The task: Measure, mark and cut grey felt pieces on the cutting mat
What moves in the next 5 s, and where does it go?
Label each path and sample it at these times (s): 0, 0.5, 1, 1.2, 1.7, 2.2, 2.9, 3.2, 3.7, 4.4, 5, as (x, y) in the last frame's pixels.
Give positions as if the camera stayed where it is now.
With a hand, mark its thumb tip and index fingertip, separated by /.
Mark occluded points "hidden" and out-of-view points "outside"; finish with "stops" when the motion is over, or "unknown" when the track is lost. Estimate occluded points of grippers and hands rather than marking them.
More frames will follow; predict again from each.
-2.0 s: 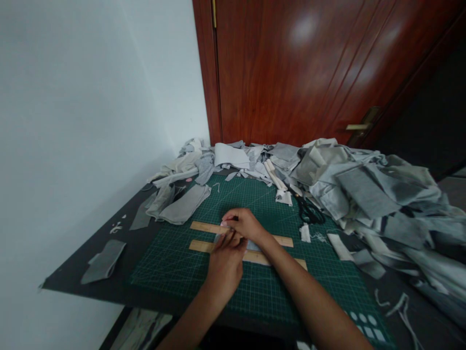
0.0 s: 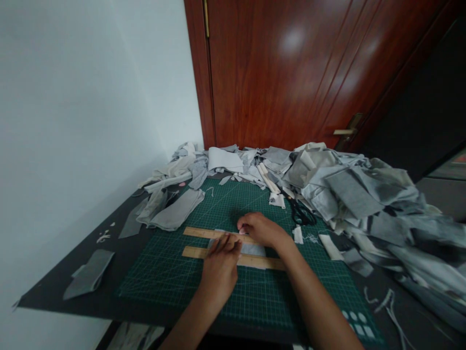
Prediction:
wooden ruler: (233, 237) (232, 237) (234, 237) (233, 236) (234, 236) (234, 237) (233, 235) (236, 236) (252, 219) (255, 211) (258, 214)
pink tailor's chalk: (242, 231) (251, 233) (259, 234) (261, 234) (261, 235) (264, 235) (260, 212) (257, 219) hidden hidden hidden
left hand: (231, 257)/(243, 243) (230, 257)/(243, 243) (232, 255)/(243, 243) (231, 254)/(242, 242) (233, 253)/(243, 243) (232, 254)/(243, 243) (232, 252)/(245, 244) (233, 251)/(242, 249) (236, 251)/(242, 252) (237, 251)/(250, 251) (239, 252)/(246, 256)
right hand: (245, 229)/(238, 234) (252, 230)/(247, 235) (261, 232)/(257, 236) (263, 232)/(259, 235) (262, 235)/(260, 236) (265, 236)/(263, 237) (258, 210)/(261, 209) (246, 232)/(252, 226) (259, 231)/(263, 226) (252, 219)/(254, 229) (255, 243)/(260, 235)

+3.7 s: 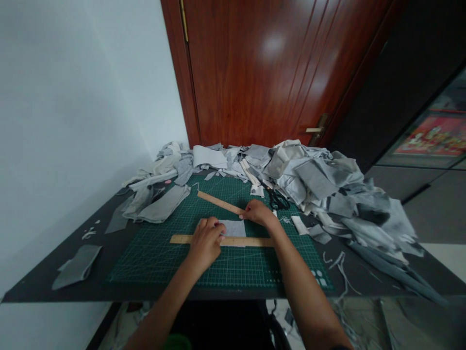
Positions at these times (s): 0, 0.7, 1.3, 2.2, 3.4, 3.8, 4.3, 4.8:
left hand: (219, 236)/(225, 237) (221, 237)/(232, 236) (222, 236)/(228, 240) (227, 238)/(240, 230) (226, 238)/(244, 226) (226, 238)/(244, 225) (226, 238)/(243, 220) (226, 238)/(243, 222)
right hand: (241, 219)/(245, 215) (234, 209)/(236, 217) (237, 229)/(242, 223) (241, 229)/(242, 224) (240, 214)/(245, 212) (241, 214)/(245, 212) (235, 210)/(243, 210) (236, 211)/(244, 211)

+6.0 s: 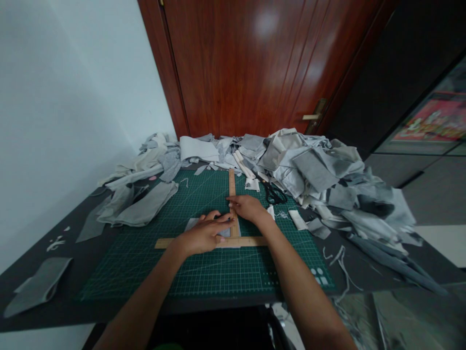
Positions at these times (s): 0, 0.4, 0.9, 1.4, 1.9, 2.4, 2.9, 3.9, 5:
wooden ruler: (233, 200) (234, 200) (234, 201) (234, 202) (233, 202) (234, 204) (238, 193) stops
left hand: (218, 239)/(236, 222) (218, 240)/(236, 222) (218, 239)/(236, 222) (219, 239)/(231, 224) (220, 239)/(225, 240) (221, 240)/(224, 246) (225, 246)/(225, 245) (226, 246)/(226, 245) (221, 244)/(224, 247)
right hand: (231, 205)/(226, 200) (232, 205)/(227, 200) (233, 204)/(232, 200) (242, 240)/(241, 234) (243, 244)/(244, 235) (232, 216)/(238, 212) (237, 203)/(240, 195) (234, 221)/(236, 222) (233, 205)/(242, 204)

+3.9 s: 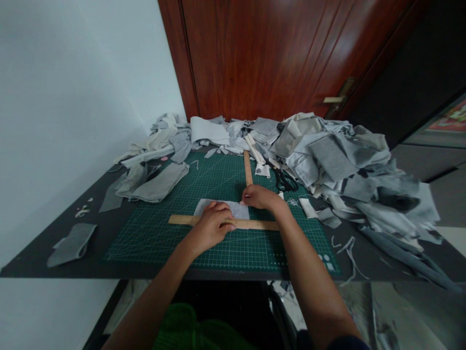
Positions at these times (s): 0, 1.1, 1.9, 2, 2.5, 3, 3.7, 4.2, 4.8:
wooden ruler: (249, 177) (249, 177) (258, 180) (259, 179) (251, 181) (247, 177) (259, 181) (250, 181) (245, 171)
left hand: (234, 226)/(234, 225) (230, 224)/(232, 227) (228, 224)/(230, 225) (228, 224)/(230, 225) (228, 222)/(230, 225) (229, 221)/(231, 227) (230, 221)/(235, 219) (231, 223)/(245, 208) (231, 222)/(240, 202)
right hand: (242, 204)/(243, 205) (242, 189)/(251, 188) (262, 195)/(267, 189) (265, 195)/(268, 188) (252, 195)/(260, 195) (248, 185)/(251, 190) (264, 194)/(272, 191) (249, 183)/(257, 198) (244, 175)/(246, 186)

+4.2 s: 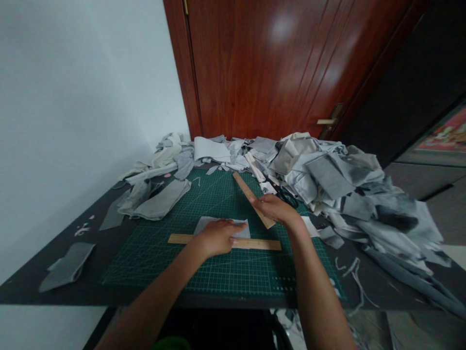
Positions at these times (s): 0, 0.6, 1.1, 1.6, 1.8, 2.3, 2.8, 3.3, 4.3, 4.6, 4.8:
wooden ruler: (252, 198) (246, 189) (239, 200) (242, 204) stops
left hand: (233, 242)/(246, 226) (232, 241)/(242, 220) (232, 241)/(237, 221) (232, 240)/(243, 221) (232, 241)/(240, 220) (231, 240)/(238, 229) (232, 240)/(240, 229) (232, 241)/(242, 223) stops
right hand: (251, 200)/(259, 216) (245, 192)/(248, 203) (239, 209)/(244, 220) (240, 215)/(245, 214) (240, 210)/(245, 210) (242, 217)/(234, 209) (242, 219)/(236, 210) (242, 221)/(237, 213) (243, 215)/(243, 197) (245, 209)/(245, 198) (244, 207)/(245, 199)

